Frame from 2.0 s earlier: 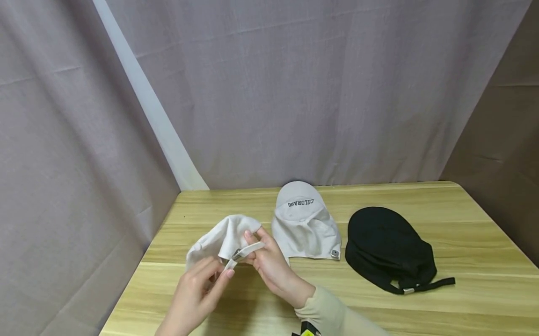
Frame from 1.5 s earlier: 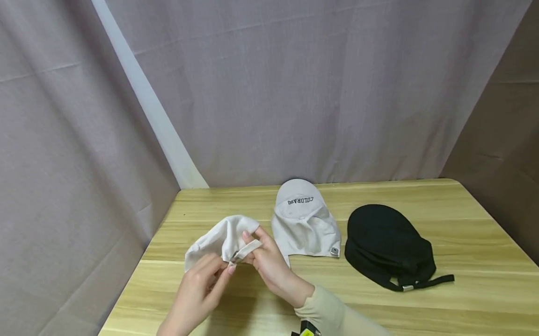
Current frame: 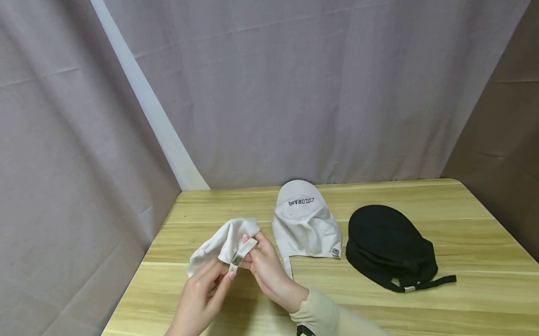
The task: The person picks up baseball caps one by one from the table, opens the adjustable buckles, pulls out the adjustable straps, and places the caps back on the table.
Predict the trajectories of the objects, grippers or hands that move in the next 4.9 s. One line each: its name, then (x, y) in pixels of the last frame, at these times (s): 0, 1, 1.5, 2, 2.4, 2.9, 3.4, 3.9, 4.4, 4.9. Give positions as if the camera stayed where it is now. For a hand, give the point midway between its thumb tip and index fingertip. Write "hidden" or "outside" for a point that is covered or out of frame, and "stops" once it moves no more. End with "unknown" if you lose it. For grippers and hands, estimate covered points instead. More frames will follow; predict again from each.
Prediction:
left hand: (243, 275) (234, 272) (234, 268) (235, 271) (235, 271) (233, 273) (235, 271) (236, 272) (233, 276) (215, 277)
right hand: (249, 232) (243, 236) (236, 254) (238, 252) (239, 250) (244, 246) (240, 251) (238, 254) (236, 256) (253, 239)

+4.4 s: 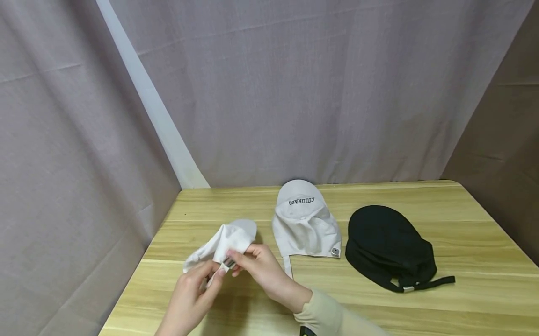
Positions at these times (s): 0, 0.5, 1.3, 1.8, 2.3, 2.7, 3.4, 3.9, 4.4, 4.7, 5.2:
white Colorado baseball cap: (222, 243) (227, 239) (235, 256) (239, 273) (239, 272) (227, 255) (222, 239) stops
left hand: (234, 274) (215, 274) (165, 279) (198, 321) (235, 329) (236, 305) (232, 286) (239, 294) (263, 264) (296, 253) (339, 251)
right hand: (236, 254) (253, 238) (271, 270) (285, 304) (283, 307) (266, 285) (261, 264) (269, 264) (308, 253) (363, 240) (426, 240)

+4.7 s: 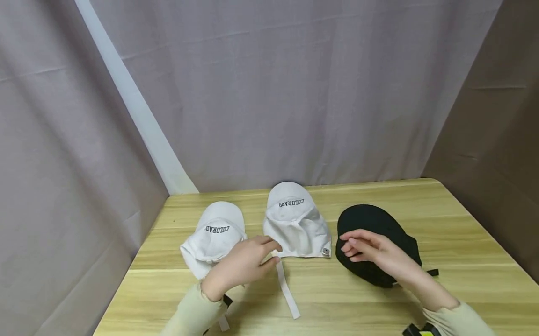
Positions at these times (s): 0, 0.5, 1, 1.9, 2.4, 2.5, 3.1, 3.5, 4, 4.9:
black baseball cap: (377, 243) (377, 243) (377, 243) (377, 243) (376, 243) (375, 242) (377, 238) (384, 231) (384, 225) (377, 209)
left hand: (288, 255) (330, 250) (363, 267) (372, 278) (377, 279) (378, 278) (384, 248) (384, 237) (382, 229) (376, 229)
right hand: (353, 239) (411, 236) (414, 250) (407, 277) (406, 277) (406, 274) (409, 253) (423, 253) (398, 245) (419, 211)

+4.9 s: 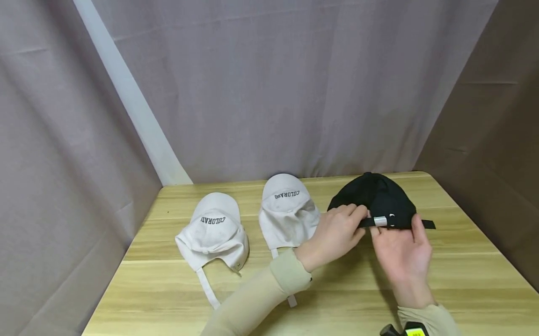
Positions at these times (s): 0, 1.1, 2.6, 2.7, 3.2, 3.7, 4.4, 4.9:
black baseball cap: (372, 202) (363, 196) (367, 201) stops
left hand: (371, 221) (375, 220) (374, 229) (374, 229) (375, 231) (374, 230) (373, 221) (372, 227)
right hand: (412, 203) (400, 202) (398, 208) stops

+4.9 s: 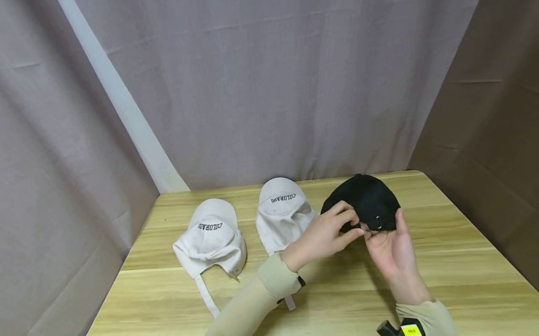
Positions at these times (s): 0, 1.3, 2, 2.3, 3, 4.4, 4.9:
black baseball cap: (363, 202) (366, 213) (367, 215) (367, 216) (366, 219) stops
left hand: (367, 227) (381, 236) (376, 240) (375, 242) (372, 247) (364, 246) (361, 249)
right hand: (398, 206) (388, 244) (385, 246) (384, 247) (383, 248) (385, 249) (385, 252)

